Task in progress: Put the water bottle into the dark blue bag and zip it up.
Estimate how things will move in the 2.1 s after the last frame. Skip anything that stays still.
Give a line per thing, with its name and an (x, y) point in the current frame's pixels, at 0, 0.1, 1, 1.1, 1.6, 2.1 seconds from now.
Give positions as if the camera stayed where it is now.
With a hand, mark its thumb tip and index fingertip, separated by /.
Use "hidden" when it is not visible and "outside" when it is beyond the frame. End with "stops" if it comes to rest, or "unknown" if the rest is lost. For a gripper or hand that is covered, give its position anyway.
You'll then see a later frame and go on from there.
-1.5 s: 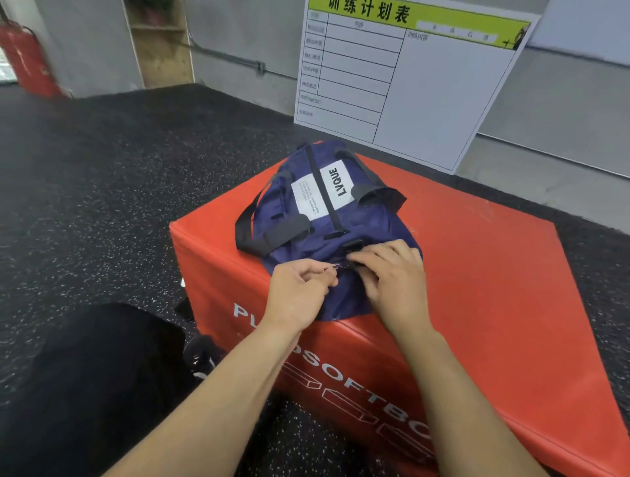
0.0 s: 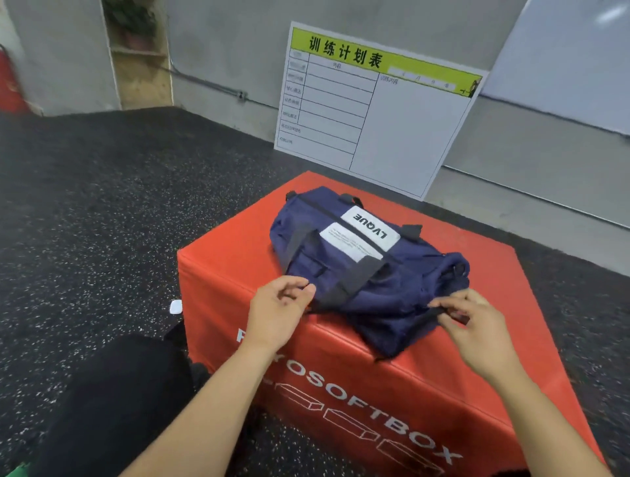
dark blue duffel bag: (362, 266) (371, 275) (401, 300) (402, 293) (421, 211) (410, 230)
left hand: (312, 288)/(309, 286) (318, 280)/(316, 278) (337, 265)/(339, 233) (343, 249)/(346, 218) (373, 161)/(376, 137) (369, 200)/(368, 179)
right hand: (439, 321)/(424, 307) (464, 330)/(452, 312) (474, 309)/(485, 278) (477, 300)/(490, 268) (487, 212)/(505, 187) (463, 241)/(479, 221)

